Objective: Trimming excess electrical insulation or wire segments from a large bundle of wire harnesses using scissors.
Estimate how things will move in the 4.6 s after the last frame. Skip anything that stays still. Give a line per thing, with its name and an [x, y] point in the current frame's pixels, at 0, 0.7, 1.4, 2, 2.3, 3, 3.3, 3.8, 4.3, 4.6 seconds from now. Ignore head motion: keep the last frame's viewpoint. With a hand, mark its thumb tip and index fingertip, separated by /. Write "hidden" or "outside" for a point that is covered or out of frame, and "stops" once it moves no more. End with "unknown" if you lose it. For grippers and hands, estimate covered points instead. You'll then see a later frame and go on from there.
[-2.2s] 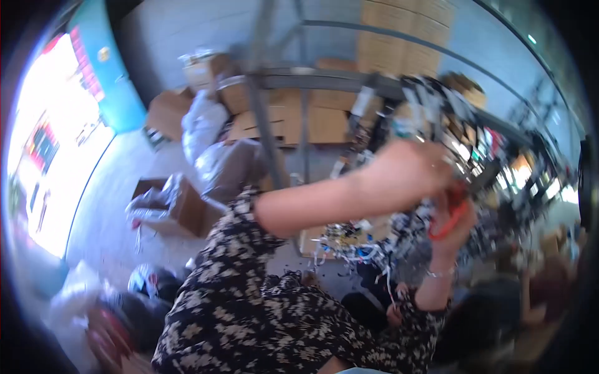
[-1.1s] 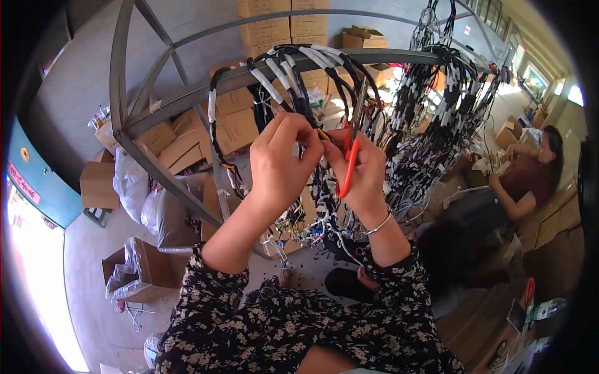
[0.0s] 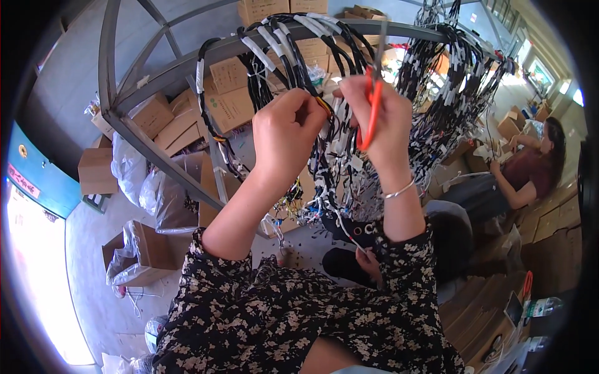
orange-handled scissors: [374, 89] [343, 75] [368, 85] [365, 92] [354, 95] [336, 94] [344, 94] [361, 91] [360, 131] [351, 125]
black taped wire harness bundle: [318, 101] [316, 95] [326, 109] [320, 112] [317, 117] [308, 116] [305, 111] [328, 98] [321, 109] [312, 94]
left hand: [316, 108]/[311, 112] [314, 95]/[317, 108] [340, 121]/[346, 124] [316, 117]/[341, 131] [325, 126]/[335, 141] [317, 128]/[326, 137] [305, 127]/[315, 136] [330, 107]/[324, 85] [303, 97]/[320, 91] [305, 77]/[307, 73]
right hand: [336, 93]/[340, 93] [310, 83]/[323, 85] [342, 103]/[330, 89] [327, 110]/[323, 102] [326, 112]/[324, 107] [315, 113]/[305, 103] [324, 107]/[326, 96] [341, 102]/[332, 92] [344, 134]/[352, 131] [346, 133]/[356, 119]

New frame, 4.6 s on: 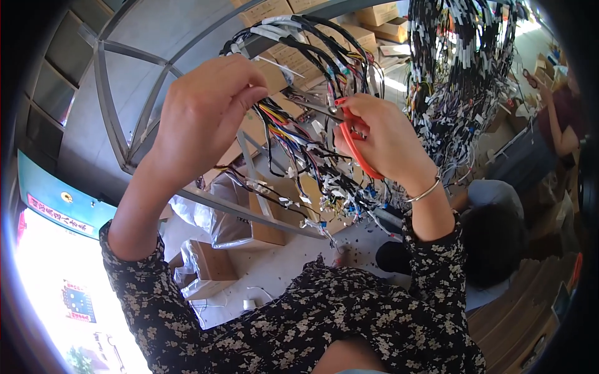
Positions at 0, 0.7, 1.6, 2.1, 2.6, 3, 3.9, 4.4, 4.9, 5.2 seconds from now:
orange-handled scissors: [343, 122] [310, 112] [297, 118] [347, 99] [368, 120] [329, 95] [325, 80] [368, 112] [370, 87] [368, 88]
black taped wire harness bundle: [267, 110] [246, 124] [232, 149] [309, 102] [302, 112] [293, 119] [310, 115] [336, 92] [334, 92] [334, 98]
left hand: [253, 94]/[251, 90] [232, 100]/[230, 99] [217, 105]/[218, 94] [277, 183]/[279, 174] [310, 114]/[300, 113] [297, 127]/[292, 122] [297, 127]/[299, 114] [290, 103]/[296, 97] [312, 98]/[318, 95] [309, 102]/[311, 100]
right hand: [338, 134]/[348, 114] [322, 125]/[323, 105] [312, 116]/[317, 102] [319, 109]/[320, 98] [336, 135]/[325, 124] [298, 115]/[302, 106] [298, 97]/[300, 96] [331, 107]/[334, 91] [338, 94]/[330, 90] [336, 101]/[331, 97]

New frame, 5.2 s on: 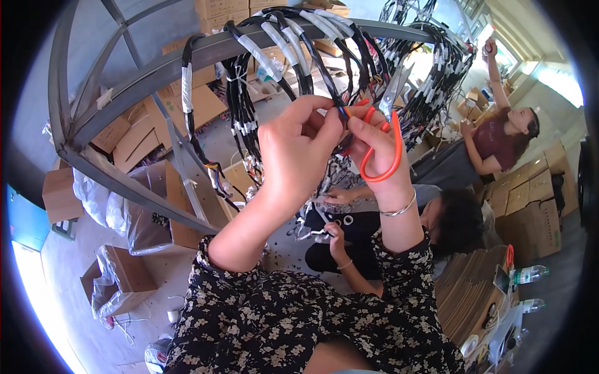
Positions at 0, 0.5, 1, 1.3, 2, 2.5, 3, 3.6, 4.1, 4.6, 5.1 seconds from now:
orange-handled scissors: [385, 114] [376, 185] [369, 181] [366, 181] [365, 176] [370, 165] [375, 153] [376, 208] [363, 210] [362, 214] [408, 185]
black taped wire harness bundle: [343, 112] [338, 116] [341, 114] [338, 116] [336, 117] [334, 112] [332, 111] [326, 116] [326, 116] [316, 119] [309, 121]
left hand: [332, 112]/[330, 110] [328, 118]/[322, 110] [330, 122]/[327, 111] [327, 121]/[322, 111] [325, 125]/[321, 114] [327, 126]/[322, 117] [325, 124]/[320, 114] [290, 195]/[288, 189] [335, 130]/[316, 120] [321, 115]/[305, 111] [312, 123]/[307, 126]
right hand: [353, 117]/[341, 111] [353, 199]/[381, 205] [345, 187]/[362, 199] [338, 188]/[373, 208] [336, 179]/[370, 204] [345, 166]/[377, 208] [352, 152]/[399, 199] [351, 221]/[380, 220] [340, 212]/[355, 216] [344, 219]/[354, 224] [384, 180]/[376, 182]

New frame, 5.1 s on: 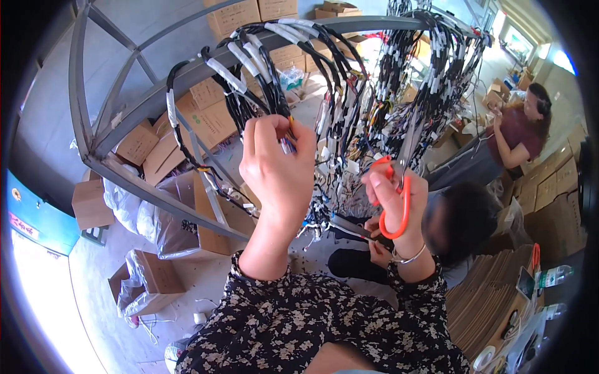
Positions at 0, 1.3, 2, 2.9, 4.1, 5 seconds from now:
orange-handled scissors: [398, 180] [328, 131] [330, 126] [345, 109] [351, 243] [347, 237]
left hand: [292, 125]/[286, 128] [303, 135]/[299, 123] [302, 142]/[297, 124] [301, 143]/[296, 122] [327, 107]/[306, 73] [317, 117]/[305, 114]
right hand: [371, 176]/[364, 178] [310, 122]/[301, 108] [324, 127]/[319, 111] [353, 101]/[350, 86] [335, 241]/[338, 228] [328, 236]/[329, 228]

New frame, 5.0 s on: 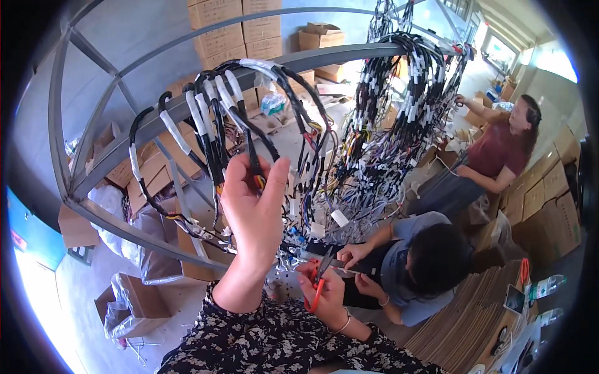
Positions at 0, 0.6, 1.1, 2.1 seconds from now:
orange-handled scissors: [318, 278] [296, 282] [307, 247] [299, 234]
black taped wire harness bundle: [257, 173] [281, 168] [276, 184] [276, 181]
left hand: [279, 167]/[267, 163] [299, 194]/[280, 133] [278, 191]/[284, 156] [278, 194]/[283, 152]
right hand: [299, 277]/[300, 269] [279, 279]/[285, 275] [278, 268]/[303, 270] [265, 249]/[297, 245]

